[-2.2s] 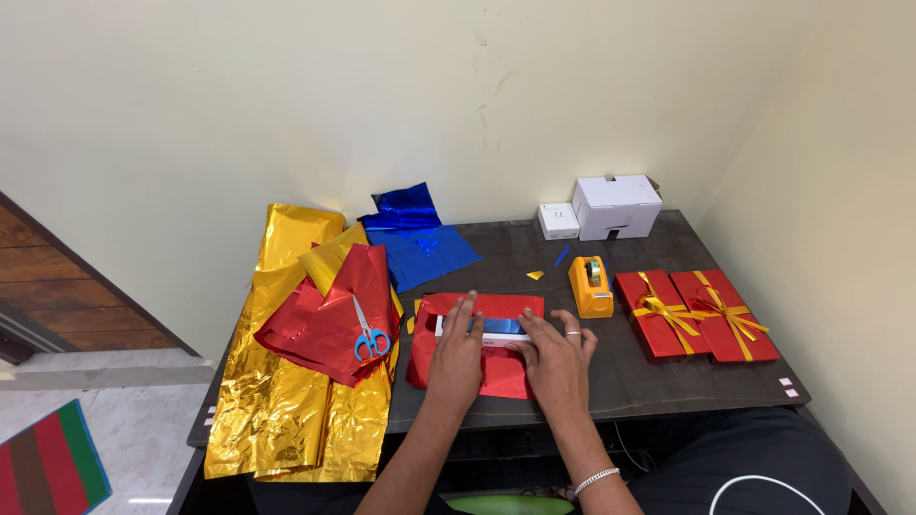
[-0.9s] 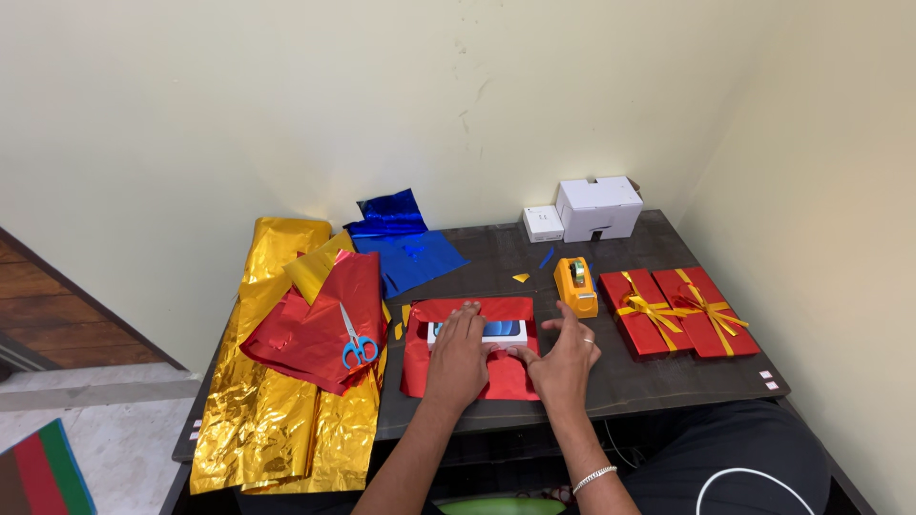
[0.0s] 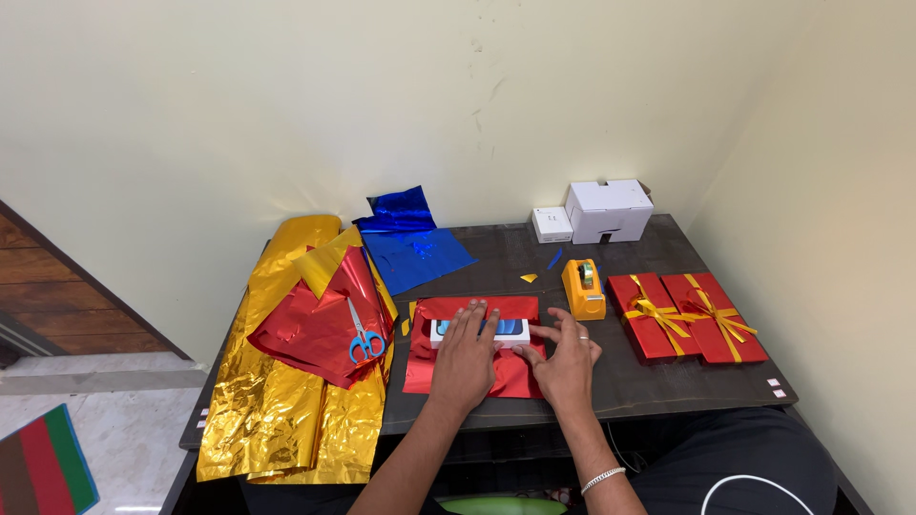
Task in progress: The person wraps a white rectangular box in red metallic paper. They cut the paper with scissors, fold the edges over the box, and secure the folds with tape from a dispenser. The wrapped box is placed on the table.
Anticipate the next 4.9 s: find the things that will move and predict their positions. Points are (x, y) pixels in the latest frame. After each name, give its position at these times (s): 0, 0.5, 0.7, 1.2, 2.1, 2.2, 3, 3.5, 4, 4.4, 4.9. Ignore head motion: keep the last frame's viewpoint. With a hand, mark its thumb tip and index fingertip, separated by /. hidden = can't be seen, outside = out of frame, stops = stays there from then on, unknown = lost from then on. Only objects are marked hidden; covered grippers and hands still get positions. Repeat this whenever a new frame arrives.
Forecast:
right hand: (516, 348)/(551, 311) (513, 350)/(547, 312) (509, 353)/(552, 310) (521, 354)/(566, 318) (590, 286)/(601, 295) (590, 289)/(599, 295) (595, 289)/(595, 294) (598, 283)/(603, 297) (610, 292)/(604, 302) (607, 296)/(602, 299) (597, 294)/(595, 298)

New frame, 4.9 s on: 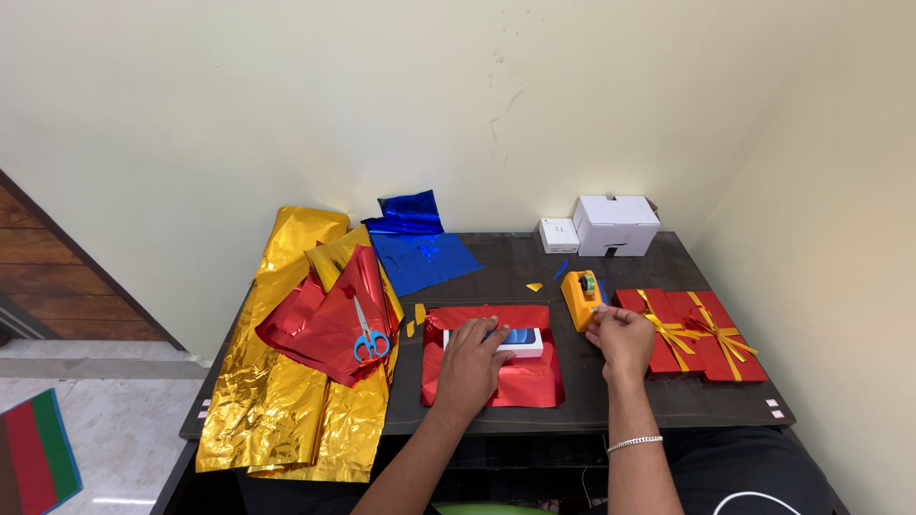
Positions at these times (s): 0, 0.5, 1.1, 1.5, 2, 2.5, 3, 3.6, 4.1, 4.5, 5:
piece of clear tape: hidden hidden hidden hidden (592, 328) (537, 330) (531, 325) (531, 329) (532, 331) (535, 332) hidden
right hand: (603, 306)/(600, 310) (605, 312)/(617, 307) (599, 321)/(605, 320) (598, 321)/(598, 321) (594, 326)/(594, 324) (539, 329)/(537, 330) (535, 321)/(536, 331) (532, 322)/(541, 337) (531, 326)/(543, 341) (540, 329)/(540, 341) (545, 348)/(530, 328)

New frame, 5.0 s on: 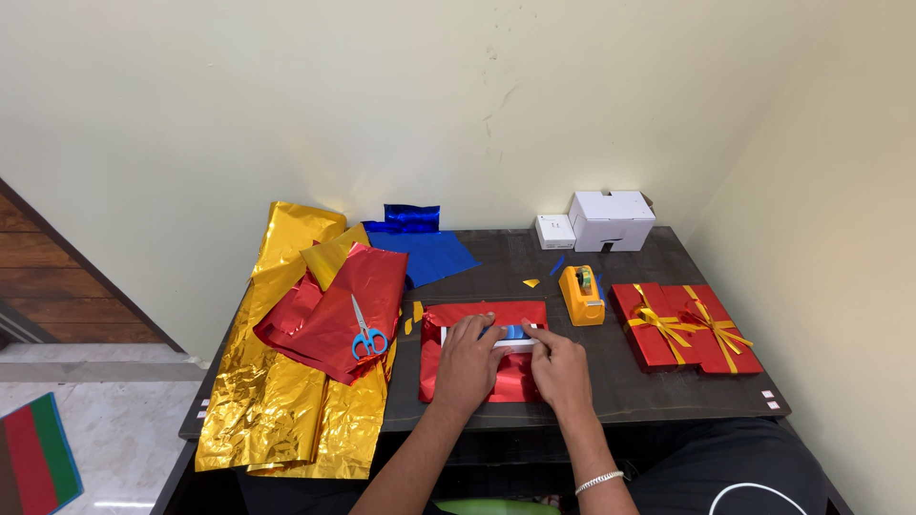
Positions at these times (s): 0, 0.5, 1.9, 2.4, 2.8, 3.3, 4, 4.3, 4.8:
right hand: (542, 343)/(527, 324) (550, 335)/(538, 330) (595, 291)/(591, 301) (599, 290)/(597, 300) (599, 289)/(598, 306) (602, 300)/(600, 308) (596, 313)/(595, 314) (597, 324)/(599, 322) (595, 324)/(596, 325)

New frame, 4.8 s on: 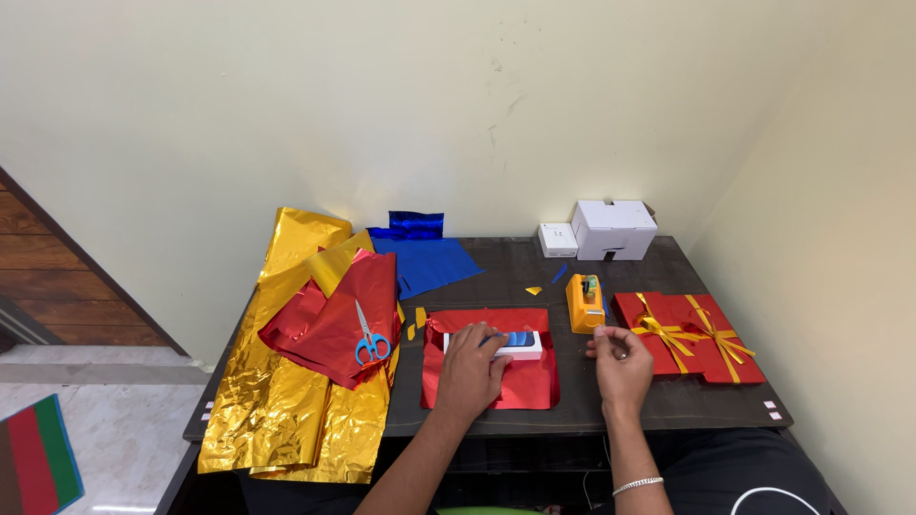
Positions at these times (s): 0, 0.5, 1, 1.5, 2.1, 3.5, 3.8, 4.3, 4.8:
piece of clear tape: (595, 335) (534, 320) (501, 331) hidden hidden hidden hidden hidden hidden
right hand: (598, 331)/(599, 332) (534, 320)/(534, 318) (503, 330)/(520, 310) (508, 325)/(515, 331) (509, 328)/(512, 333) (516, 355)/(506, 324) (521, 365)/(507, 331) (590, 307)/(612, 303) (589, 299)/(603, 308)

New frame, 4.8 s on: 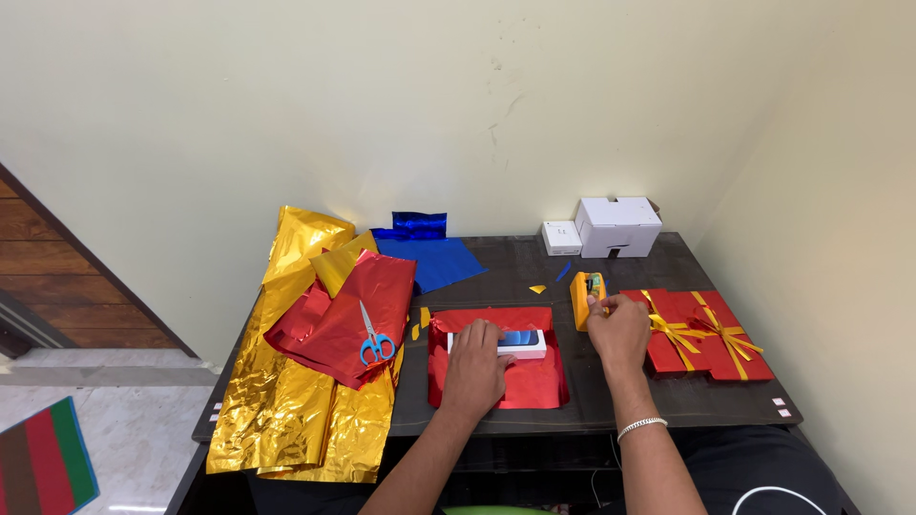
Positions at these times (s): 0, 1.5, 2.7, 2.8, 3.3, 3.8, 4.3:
piece of clear tape: hidden hidden hidden hidden (600, 331) (543, 314) hidden
right hand: (591, 298)/(606, 307) (610, 301)/(606, 310) (602, 321)/(600, 323) (602, 321)/(600, 322) (604, 327)/(602, 327) (541, 351)/(548, 305) (515, 358)/(526, 310)

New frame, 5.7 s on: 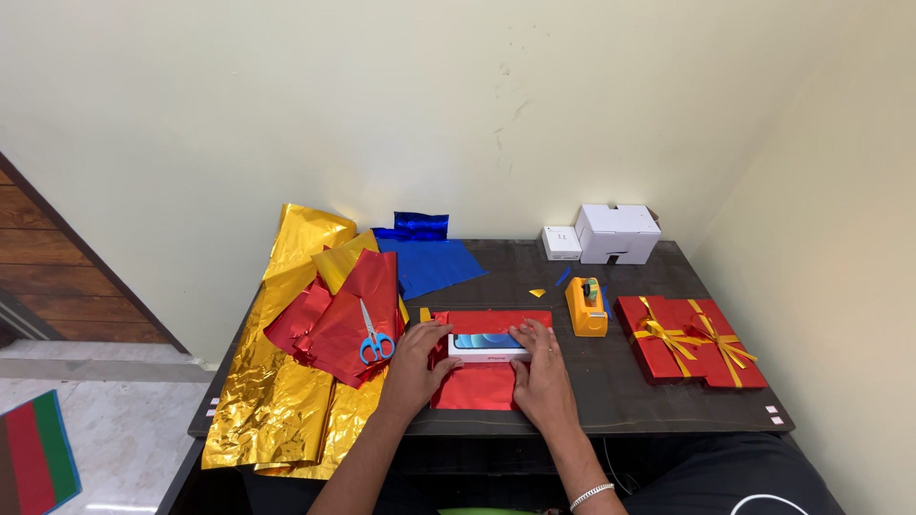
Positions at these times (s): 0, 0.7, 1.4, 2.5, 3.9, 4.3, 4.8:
right hand: (514, 361)/(528, 320) (506, 359)/(526, 323) (518, 337)/(543, 308) (458, 332)/(468, 323) (475, 361)/(461, 334) (502, 363)/(499, 354) (480, 422)/(493, 384)

